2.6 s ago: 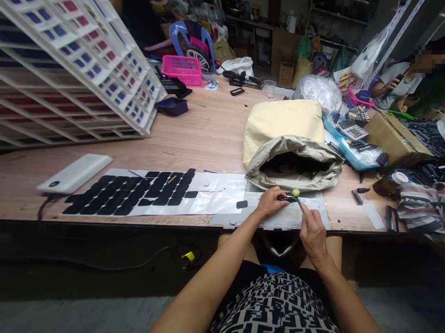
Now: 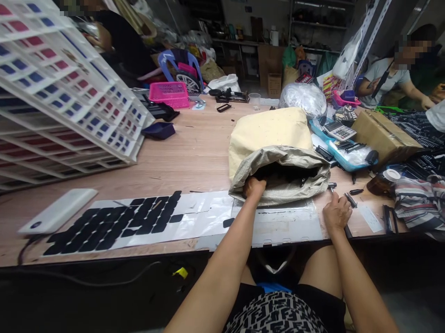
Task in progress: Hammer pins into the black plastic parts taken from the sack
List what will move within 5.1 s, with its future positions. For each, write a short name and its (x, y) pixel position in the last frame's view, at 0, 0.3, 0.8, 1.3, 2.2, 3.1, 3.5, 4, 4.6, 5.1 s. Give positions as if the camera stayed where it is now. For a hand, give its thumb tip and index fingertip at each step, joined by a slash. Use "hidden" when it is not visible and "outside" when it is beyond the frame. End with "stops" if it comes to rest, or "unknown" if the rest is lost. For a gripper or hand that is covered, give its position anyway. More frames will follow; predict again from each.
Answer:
small hammer with yellow tip: (334, 196) (334, 198) (339, 202) (293, 227) (296, 225) (333, 205) stops
black plastic part: hidden (278, 208) (285, 214) (277, 215) (279, 216) (276, 263) hidden hidden hidden hidden
right hand: (332, 202)/(334, 194) (332, 203)/(334, 195) (338, 208)/(339, 202) (298, 237)/(295, 224) (299, 235)/(294, 221) (334, 210)/(333, 203) stops

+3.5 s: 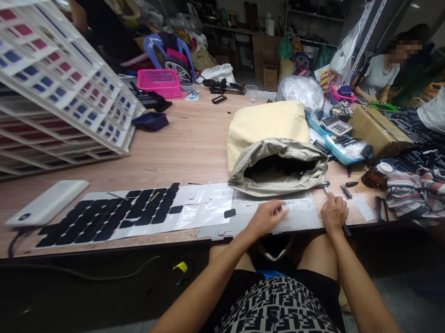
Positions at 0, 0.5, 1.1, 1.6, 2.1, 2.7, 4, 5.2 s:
small hammer with yellow tip: (328, 195) (327, 196) (328, 197) (329, 196) (328, 196) (330, 205) (301, 216) (331, 193)
black plastic part: hidden hidden hidden hidden (282, 198) (282, 212) (284, 210) (283, 248)
left hand: (286, 212)/(287, 207) (265, 163)/(256, 165) (281, 187)/(277, 171) (280, 188)/(280, 188) (284, 199)/(286, 195) (281, 215)/(280, 210) (282, 213)/(278, 211) (278, 253)/(280, 251)
right hand: (329, 201)/(330, 194) (329, 203)/(329, 195) (329, 202)/(330, 195) (329, 202)/(330, 195) (329, 203)/(330, 195) (330, 214)/(330, 205) (306, 224)/(301, 212) (331, 197)/(334, 192)

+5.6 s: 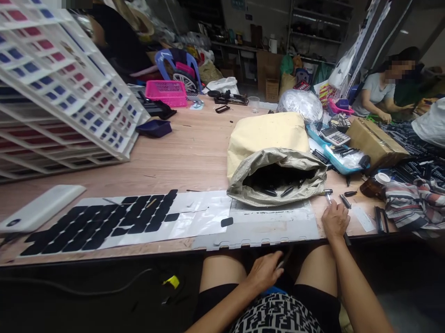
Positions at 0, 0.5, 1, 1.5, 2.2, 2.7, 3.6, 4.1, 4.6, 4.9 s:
small hammer with yellow tip: (331, 203) (330, 203) (330, 203) (293, 226) (290, 231) (330, 202) (328, 204) (328, 204) (329, 205) (335, 208)
black plastic part: hidden hidden hidden hidden hidden hidden (273, 195) (273, 193) (275, 219) (277, 218)
left hand: (281, 268)/(283, 261) (291, 191)/(288, 190) (281, 224)/(279, 219) (281, 222)/(279, 217) (280, 221)/(279, 217) (278, 221)/(277, 219) (273, 196)/(274, 194) (275, 199)/(275, 195) (279, 223)/(278, 217) (279, 223)/(278, 217)
right hand: (330, 207)/(333, 201) (330, 208)/(332, 202) (333, 209)/(334, 202) (300, 233)/(295, 221) (297, 235)/(291, 223) (333, 208)/(331, 201) (329, 210)/(329, 201) (328, 210)/(329, 201) (330, 209)/(329, 201) (334, 215)/(334, 205)

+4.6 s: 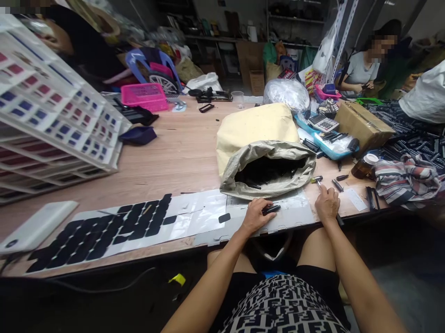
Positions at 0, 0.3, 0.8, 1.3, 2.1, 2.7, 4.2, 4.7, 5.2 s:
small hammer with yellow tip: (322, 190) (327, 192) (279, 216) (316, 202) (328, 192) (328, 192) (283, 212) (285, 214) (326, 191)
right hand: (323, 194)/(321, 187) (326, 198)/(326, 189) (287, 223)/(280, 212) (318, 207)/(315, 197) (330, 198)/(330, 190) (329, 198)/(329, 190) (289, 219)/(282, 208) (291, 219)/(285, 208) (327, 195)/(326, 188)

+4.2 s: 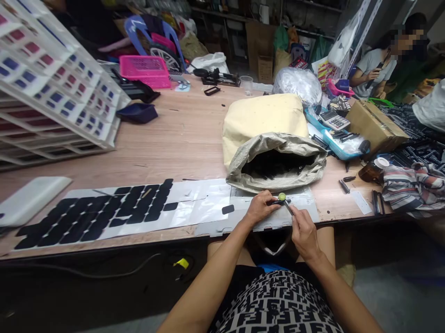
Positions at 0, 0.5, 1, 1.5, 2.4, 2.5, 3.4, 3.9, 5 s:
small hammer with yellow tip: (290, 210) (291, 212) (331, 191) (328, 189) (327, 190) (327, 190) (301, 205) (287, 209) (326, 191)
black plastic part: (277, 202) (276, 202) (279, 202) (278, 245) hidden hidden hidden hidden hidden
left hand: (279, 205)/(278, 201) (279, 205)/(277, 202) (278, 204)/(276, 202) (276, 248)/(277, 244) (265, 174)/(258, 176) (265, 173)/(258, 174) (275, 204)/(276, 200) stops
right hand: (295, 218)/(289, 205) (297, 218)/(291, 206) (333, 196)/(332, 188) (330, 195)/(329, 188) (329, 197)/(329, 189) (329, 197)/(329, 189) (308, 212)/(304, 200) (294, 217)/(287, 206) (329, 198)/(327, 191)

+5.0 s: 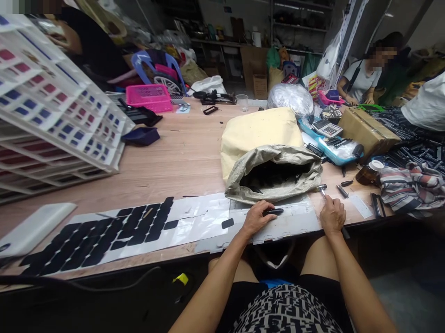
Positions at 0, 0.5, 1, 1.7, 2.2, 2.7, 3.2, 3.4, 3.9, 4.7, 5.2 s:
small hammer with yellow tip: (325, 197) (326, 198) (325, 199) (324, 197) (324, 199) (326, 199) (303, 212) (284, 220) (289, 217) (326, 201) (325, 201)
black plastic part: hidden hidden hidden hidden hidden (275, 214) (273, 212) (271, 212) (272, 211) (275, 225) hidden
left hand: (275, 214)/(274, 210) (276, 217)/(279, 215) (277, 220)/(280, 217) (282, 243)/(280, 243) (262, 189)/(254, 193) (276, 216)/(274, 213) (276, 215)/(274, 211) (274, 214)/(275, 211) (274, 213)/(276, 209) (274, 233)/(278, 228) (277, 257)/(274, 262)
right hand: (328, 204)/(327, 197) (328, 205)/(326, 197) (327, 206)/(326, 198) (327, 205)/(326, 197) (325, 207)/(324, 199) (326, 205)/(325, 198) (308, 219)/(304, 209) (292, 226)/(284, 216) (294, 225)/(287, 214) (328, 207)/(327, 200) (328, 207)/(326, 200)

